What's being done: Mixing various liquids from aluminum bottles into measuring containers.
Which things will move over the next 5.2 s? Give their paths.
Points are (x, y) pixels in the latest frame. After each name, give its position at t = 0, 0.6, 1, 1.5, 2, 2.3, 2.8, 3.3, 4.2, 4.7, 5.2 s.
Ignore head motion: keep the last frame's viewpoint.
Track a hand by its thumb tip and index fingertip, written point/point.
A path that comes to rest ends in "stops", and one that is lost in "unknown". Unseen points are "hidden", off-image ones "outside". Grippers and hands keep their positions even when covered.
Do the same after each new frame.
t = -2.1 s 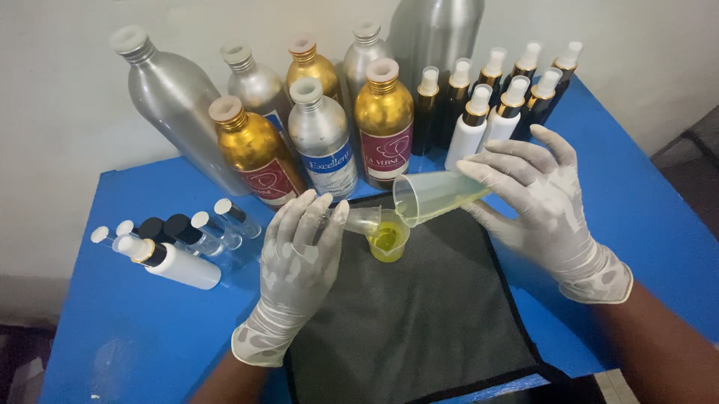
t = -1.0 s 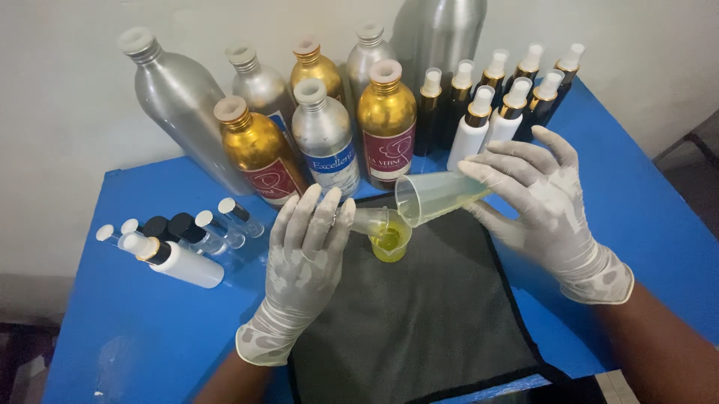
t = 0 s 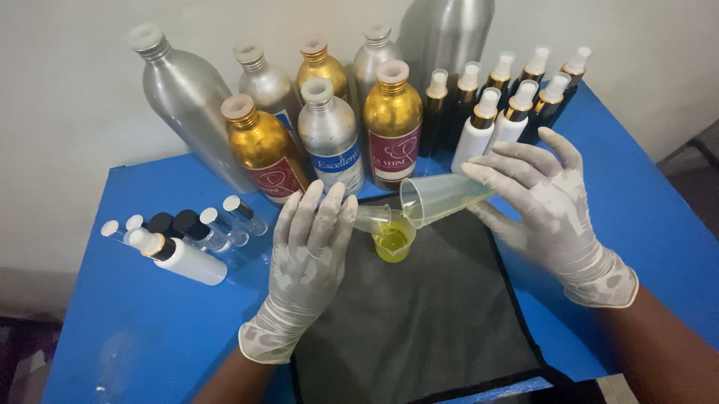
large translucent conical measuring cup: (448, 195) (449, 195) (449, 196) (443, 196) (435, 196) (432, 195) (438, 169) (422, 171) (415, 201) (537, 157) (583, 169)
small clear conical measuring cup: (365, 218) (365, 217) (365, 218) (358, 216) (358, 219) (356, 220) (347, 219) (342, 217) (347, 217) (341, 218) (340, 217)
left hand: (338, 227)/(350, 195) (337, 228)/(350, 196) (337, 229)/(350, 198) (342, 228)/(342, 202) (347, 231)/(340, 205) (348, 235)/(339, 208) (342, 236)/(326, 212) (342, 235)/(329, 215) (347, 240)/(328, 219) stops
right hand: (470, 205)/(466, 169) (469, 207)/(465, 170) (469, 206)/(463, 170) (465, 203)/(457, 169) (468, 203)/(452, 171) (470, 196)/(450, 167) (506, 163)/(473, 137) (475, 170)/(460, 135) (453, 197)/(440, 166) (525, 194)/(553, 157) (559, 199)/(585, 174)

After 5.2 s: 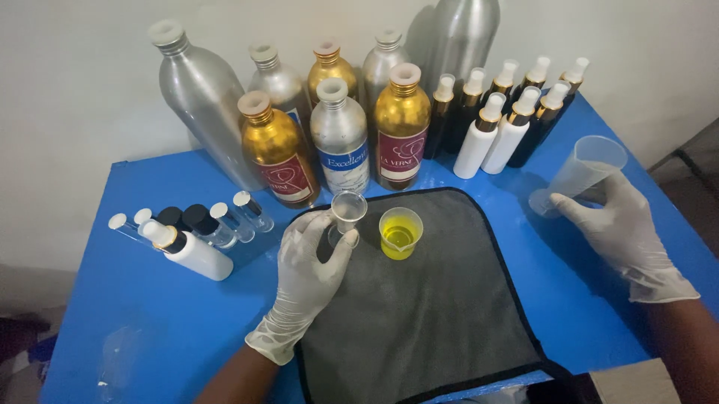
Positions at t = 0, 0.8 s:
right hand: (554, 203)/(578, 180) (553, 245)/(576, 221)

